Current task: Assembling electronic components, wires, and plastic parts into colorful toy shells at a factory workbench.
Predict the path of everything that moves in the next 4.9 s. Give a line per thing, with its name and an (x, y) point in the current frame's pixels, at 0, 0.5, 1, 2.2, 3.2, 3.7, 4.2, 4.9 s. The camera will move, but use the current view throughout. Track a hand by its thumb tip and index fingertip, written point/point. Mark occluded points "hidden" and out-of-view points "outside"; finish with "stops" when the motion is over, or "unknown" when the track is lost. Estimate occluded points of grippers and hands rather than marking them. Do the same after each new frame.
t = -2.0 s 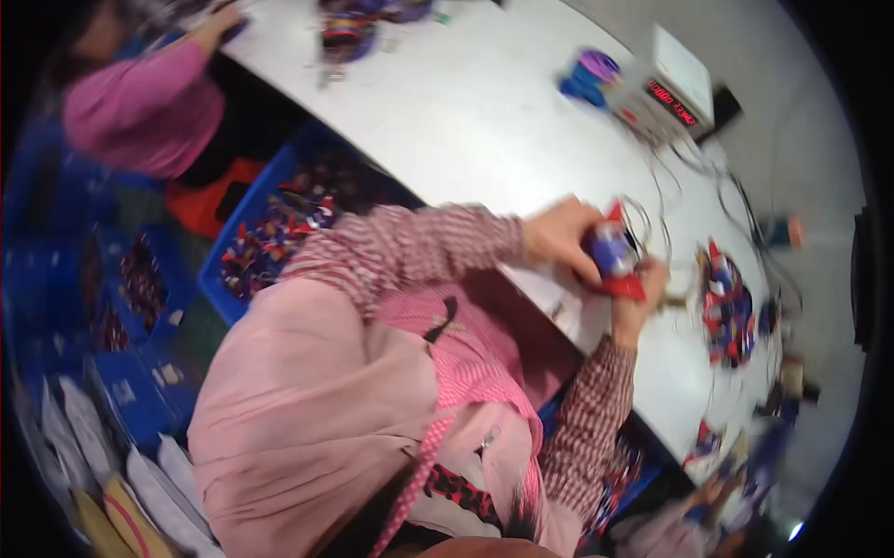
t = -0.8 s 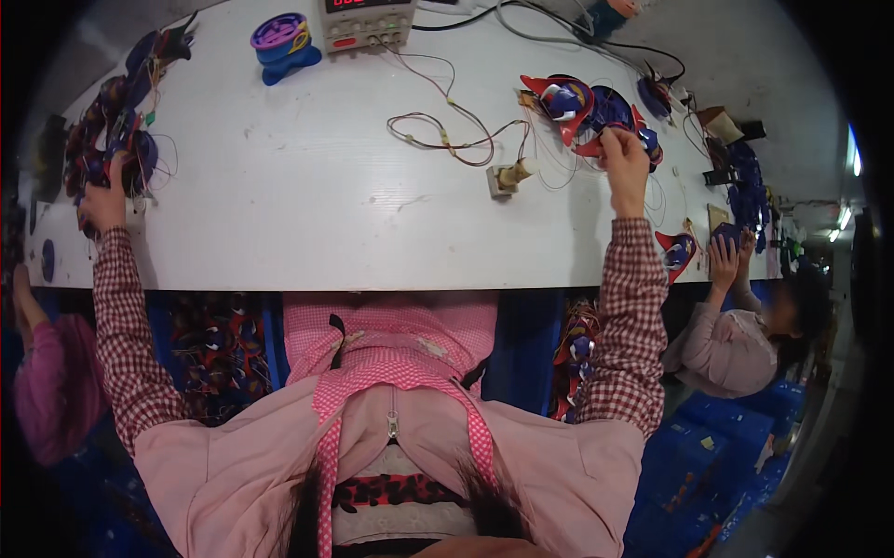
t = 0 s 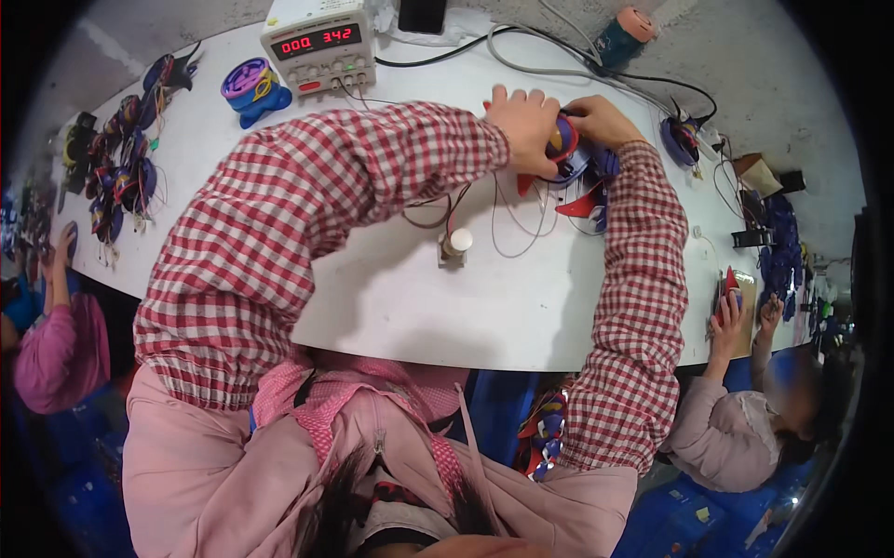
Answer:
purple toy shell with red wings: (557, 137) (353, 11) (173, 229) (205, 194) stops
round purple toy base: (580, 151) (683, 76) (311, 338) (340, 279) (326, 281) (334, 291) (338, 291) (323, 286)
wire harness with circuit board and speaker: hidden hidden (192, 288) (181, 258) stops
wired battery test plug with white knob: (455, 246) (455, 246) hidden (345, 289) (295, 293) stops
left hand: (550, 165)/(541, 109) outside (176, 241)/(181, 189) (330, 242)/(330, 221) (305, 258)/(302, 242) (312, 276)/(307, 256) (312, 276)/(310, 255) (232, 265)/(224, 241)
right hand: (563, 128)/(566, 120) (733, 100)/(723, 90) (351, 254)/(349, 242) (366, 277)/(372, 261) (396, 186)/(422, 153) outside outside (499, 157)/(526, 146)

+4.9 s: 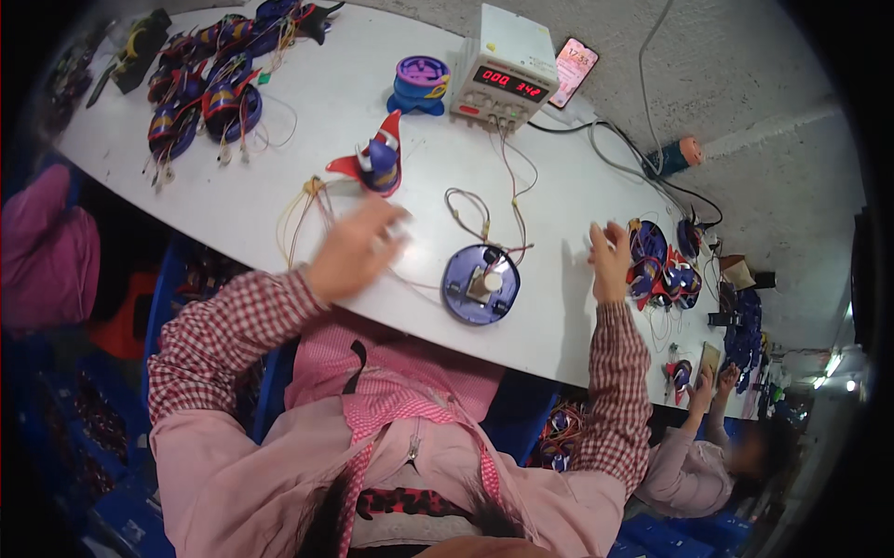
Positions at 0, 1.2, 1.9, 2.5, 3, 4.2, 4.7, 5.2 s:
wire harness with circuit board and speaker: (307, 209) (313, 208) (330, 218) (318, 213) (312, 216) (317, 225) stops
left hand: (402, 243)/(403, 219) (324, 169)/(316, 171) (336, 169)/(331, 160) (293, 202)/(277, 181) (298, 265)/(299, 261) (314, 278)/(323, 266) (322, 277)/(332, 267) unknown
right hand: (594, 229)/(605, 225) (382, 351)/(388, 336) (330, 292)/(332, 272) (321, 277)/(330, 263) (332, 264)/(341, 257) (348, 272)/(342, 259) (338, 290)/(337, 277) (347, 287)/(351, 277)

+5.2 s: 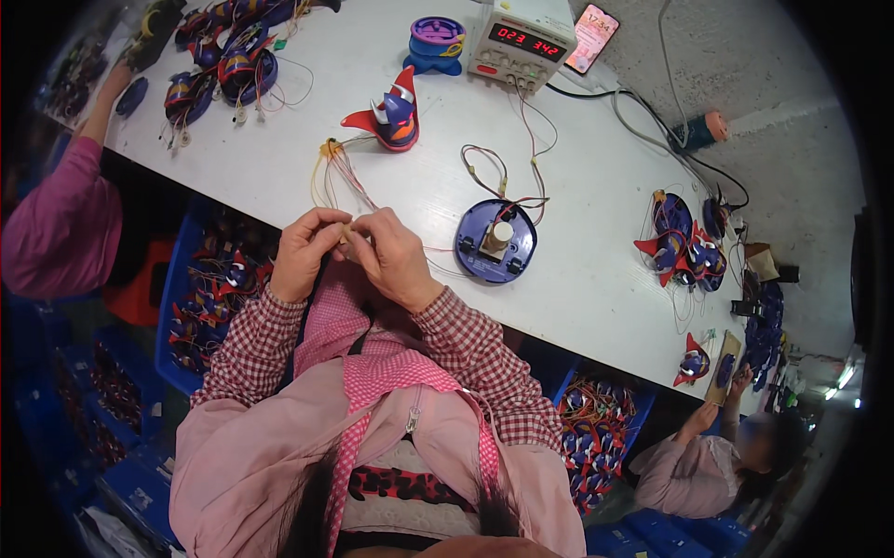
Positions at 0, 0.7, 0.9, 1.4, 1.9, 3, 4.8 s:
purple toy shell with red wings: (394, 117) (394, 117) (394, 117) (394, 117) (394, 117) (394, 117) (481, 193)
wire harness with circuit board and speaker: (331, 173) (327, 176) (330, 177) (335, 190) (335, 190) (335, 190) (467, 240)
wired battery test plug with white knob: (499, 236) (499, 236) (499, 236) (499, 236) (497, 231) (578, 265) (578, 265)
right hand: (356, 237)/(360, 227) (357, 238)/(359, 229) (366, 238)/(366, 228) (422, 291)/(441, 268) (473, 237)/(497, 219) (589, 257)/(590, 251) (530, 233)/(539, 228)

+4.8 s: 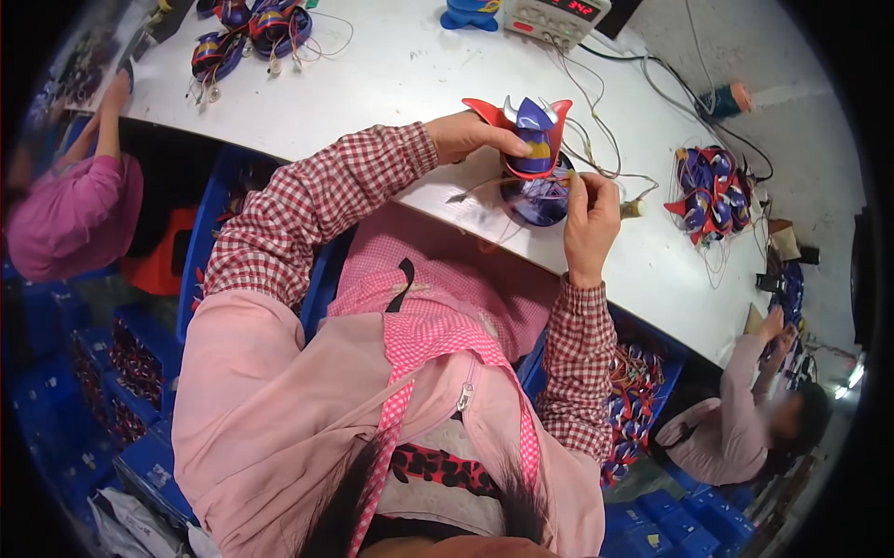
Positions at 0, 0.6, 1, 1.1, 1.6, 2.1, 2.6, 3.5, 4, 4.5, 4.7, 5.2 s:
purple toy shell with red wings: (529, 137) (549, 163) (322, 88) (189, 39) (200, 41) hidden hidden hidden hidden hidden hidden hidden
round purple toy base: (538, 193) (541, 206) (367, 110) (237, 43) (199, 54) hidden hidden hidden hidden hidden hidden hidden
wire harness with circuit board and speaker: (517, 181) (491, 212) (259, 82) (208, 110) hidden hidden hidden hidden hidden hidden hidden hidden
purple toy shell with red wings: hidden hidden hidden hidden hidden hidden (737, 215) (751, 235) (807, 297) (543, 170) (455, 99) (449, 90)
round purple toy base: hidden hidden hidden hidden hidden hidden hidden (725, 253) (765, 324) (593, 247) (552, 201) (543, 192)
wire harness with circuit board and speaker: hidden hidden hidden hidden hidden hidden hidden (721, 244) (763, 351) (483, 215) (399, 160) (384, 145)
left hand: (526, 143)/(538, 136) (536, 208)/(551, 176) (332, 103)/(358, 70) (207, 48)/(222, 26) (184, 59)/(182, 35) (171, 31)/(171, 25) (637, 145)/(645, 131) (729, 238)/(752, 217) (782, 286)/(820, 260) (476, 157)/(573, 133) (416, 105)/(475, 86) (449, 116)/(488, 92)
right hand: (576, 179)/(584, 176) (581, 163)/(589, 155) (480, 141)/(493, 115) (448, 155)/(463, 128) (410, 192)/(421, 163) (398, 190)/(409, 163) (691, 242)/(697, 236) (738, 267)/(734, 265) (763, 349)/(763, 346) (633, 272)/(625, 265) (584, 222)/(578, 219) (607, 239)/(608, 237)

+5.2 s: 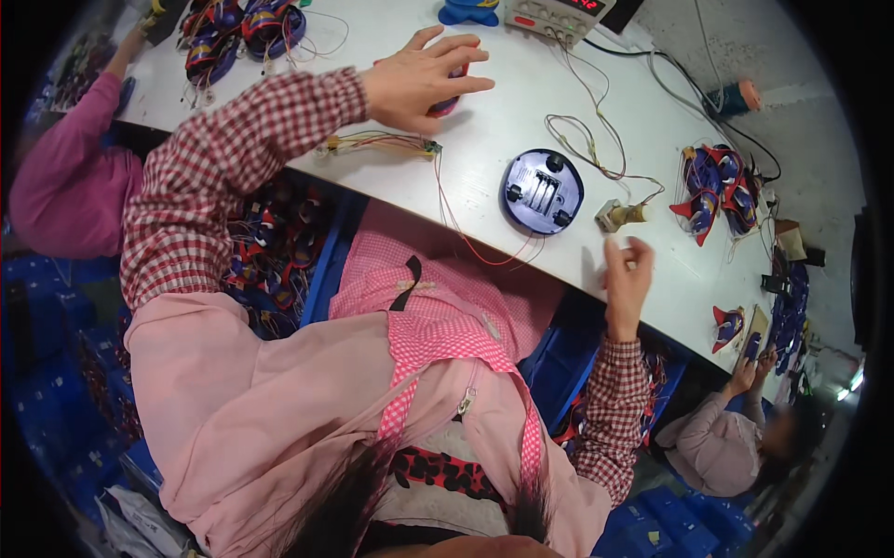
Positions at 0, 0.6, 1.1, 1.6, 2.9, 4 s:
wired battery test plug with white knob: (620, 215) (575, 198) (560, 202) (550, 200) stops
wire harness with circuit board and speaker: (380, 142) (380, 142) (380, 142) (380, 142) (387, 149) (429, 160)
left hand: (444, 113)/(484, 87) (530, 166)/(528, 150) (525, 168)/(525, 157) (524, 166)/(523, 154) (339, 157)/(335, 142) (389, 166)/(400, 179)
right hand: (608, 241)/(609, 238) (578, 202)/(588, 194) (553, 210)/(564, 195) (543, 202)/(555, 192) (441, 157)/(445, 142) (409, 204)/(424, 181)

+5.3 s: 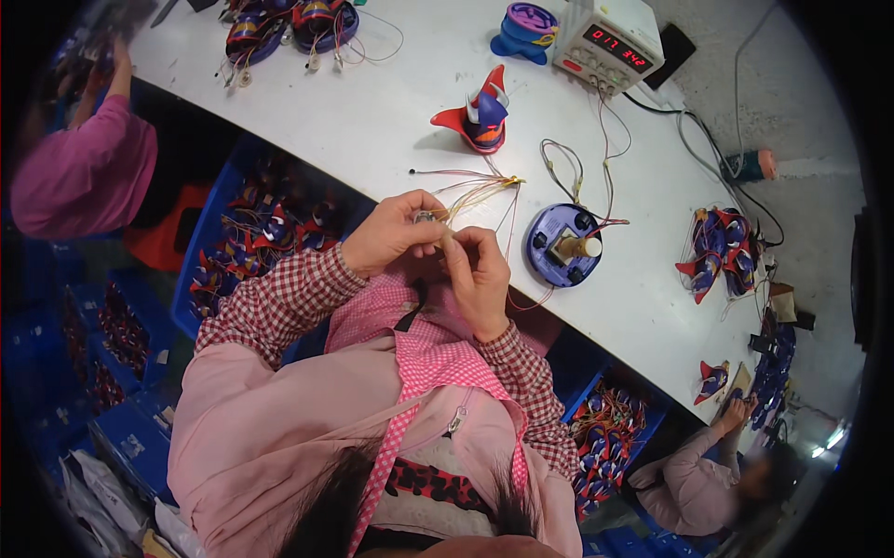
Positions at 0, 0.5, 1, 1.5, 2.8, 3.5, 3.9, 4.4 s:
wired battery test plug with white knob: (574, 247) (574, 247) (574, 247) (574, 247) (578, 244) (642, 271) stops
purple toy shell with red wings: (481, 119) (481, 119) (481, 119) (481, 119) (481, 119) (481, 119) (481, 119) (498, 102)
wire harness with circuit board and speaker: (478, 193) (477, 193) (479, 192) (480, 191) (448, 174) (448, 174) (448, 174) (467, 168)
left hand: (444, 227)/(446, 219) (444, 227)/(445, 219) (447, 227)/(448, 219) (448, 227)/(450, 219) (531, 280)/(552, 198) (544, 274)/(545, 210) (472, 160)/(443, 112) (508, 143)/(482, 101)

